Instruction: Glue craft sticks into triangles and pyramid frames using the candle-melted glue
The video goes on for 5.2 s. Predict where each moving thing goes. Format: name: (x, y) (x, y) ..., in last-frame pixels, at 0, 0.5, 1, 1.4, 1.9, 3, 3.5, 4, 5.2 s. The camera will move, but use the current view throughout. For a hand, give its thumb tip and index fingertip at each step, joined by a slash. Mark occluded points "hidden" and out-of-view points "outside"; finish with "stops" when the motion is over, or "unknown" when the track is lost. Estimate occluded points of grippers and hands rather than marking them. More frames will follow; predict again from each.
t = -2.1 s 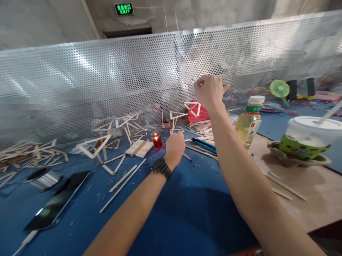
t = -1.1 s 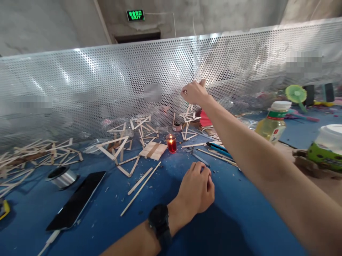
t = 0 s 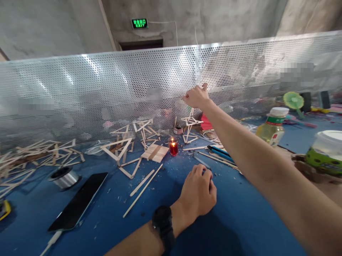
right hand: (183, 96)/(188, 102) (182, 98)/(186, 98) (178, 100)/(180, 101) (177, 96)/(182, 98) (178, 91)/(186, 97) (176, 101)/(178, 101) (175, 100)/(173, 102) (174, 104)/(175, 102) (181, 101)/(182, 100)

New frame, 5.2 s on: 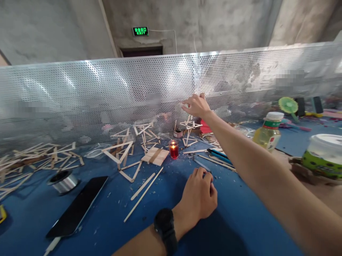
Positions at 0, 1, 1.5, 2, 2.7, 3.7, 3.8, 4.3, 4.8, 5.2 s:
craft stick pyramid frame: (191, 122) (196, 127) (207, 132) (205, 136) (207, 126) (207, 124) (207, 124) (211, 124) (211, 127) (207, 128)
craft stick pyramid frame: (189, 138) (189, 138) (189, 138) (189, 138) (196, 129) (196, 129) (197, 128) (190, 109) (195, 107) (194, 106)
left hand: (212, 186)/(214, 185) (212, 186)/(213, 186) (211, 186)/(214, 186) (210, 185)/(214, 183) (197, 132)/(198, 132) (194, 125)/(194, 126) (194, 123)/(193, 124) (186, 107)/(187, 109) (188, 103)/(189, 105) (189, 103)/(190, 105)
right hand: (182, 105)/(182, 104) (187, 102)/(193, 99) (201, 111)/(203, 109) (203, 133)/(206, 132) (211, 121)/(209, 122) (213, 116)/(210, 115) (213, 116)/(210, 114) (215, 115)/(214, 112) (205, 116)/(202, 118) (199, 113)/(194, 115)

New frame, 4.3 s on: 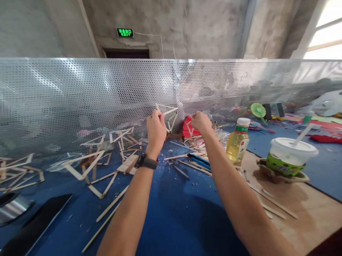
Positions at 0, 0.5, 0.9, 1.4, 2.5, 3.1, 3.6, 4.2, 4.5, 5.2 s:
craft stick pyramid frame: (191, 130) (190, 134) (185, 135) (178, 132) (172, 130) (177, 125) (192, 127) (196, 126) (194, 126) (193, 132)
craft stick pyramid frame: (167, 117) (171, 115) (170, 114) (163, 110) (157, 107) (159, 105) (169, 125) (167, 136) (161, 140) (168, 119)
left hand: (162, 115)/(164, 116) (164, 110)/(165, 113) (164, 111)/(166, 113) (158, 109)/(161, 110) (152, 107)/(154, 108) (150, 108)/(154, 108) (163, 117)/(165, 120) (171, 136)/(171, 138) (171, 137)/(171, 139) (166, 119)/(166, 121)
right hand: (194, 122)/(193, 118) (183, 123)/(181, 124) (176, 120)/(173, 122) (167, 117)/(170, 122) (164, 116)/(165, 123) (175, 110)/(174, 118) (195, 114)/(194, 118) (195, 109)/(194, 113) (195, 110)/(195, 114) (185, 119)/(190, 121)

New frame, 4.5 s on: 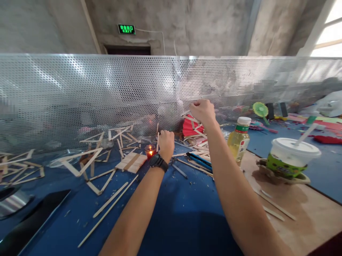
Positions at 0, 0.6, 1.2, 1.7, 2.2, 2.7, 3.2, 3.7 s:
craft stick pyramid frame: (193, 124) (192, 130) (186, 135) (184, 134) (193, 134) (193, 132) stops
craft stick pyramid frame: (160, 138) (167, 117) (169, 112) (169, 110) (168, 117) (168, 130) (169, 132) (170, 133)
left hand: (170, 136)/(170, 137) (165, 117)/(165, 119) (165, 110)/(165, 109) (166, 108)/(166, 107) (162, 113)/(162, 112) (162, 128)/(163, 130) (163, 129)/(164, 131) (166, 132)/(165, 130)
right hand: (194, 109)/(194, 113) (184, 117)/(189, 119) (173, 120)/(175, 124) (173, 121)/(175, 126) (184, 122)/(190, 125) (184, 120)/(191, 124) (183, 121)/(191, 119) (184, 121)/(190, 122)

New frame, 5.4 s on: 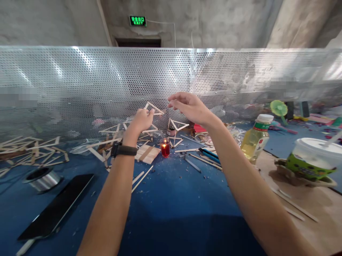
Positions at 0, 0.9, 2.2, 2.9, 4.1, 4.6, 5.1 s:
craft stick frame with dark glued joints: (148, 135) hidden (157, 129) (156, 128) (158, 116) (154, 102) (156, 92)
right hand: (171, 102)/(167, 102) (173, 108)/(169, 108) (176, 126)/(175, 127) (174, 128)/(172, 127) (158, 112)/(165, 121) (146, 110)/(152, 109) (158, 94)/(163, 102)

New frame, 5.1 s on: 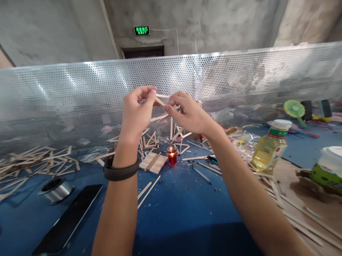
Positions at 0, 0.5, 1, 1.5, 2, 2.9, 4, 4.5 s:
craft stick triangle frame: (138, 136) (138, 136) (138, 136) (138, 136) (138, 136) (138, 136) (142, 125) (137, 119)
craft stick frame with dark glued joints: (165, 109) (191, 97) (183, 107) (180, 105) (169, 113) (163, 123) (162, 135) (157, 136)
left hand: (156, 91)/(158, 91) (160, 101)/(171, 116) (167, 108)/(171, 109) (162, 107)/(166, 109) unknown
right hand: (165, 106)/(170, 113) (207, 66)/(207, 93) (200, 92)/(200, 105) (200, 90)/(199, 104) (175, 101)/(181, 110) (161, 112)/(168, 117) (162, 129)/(167, 131) (157, 130)/(163, 131)

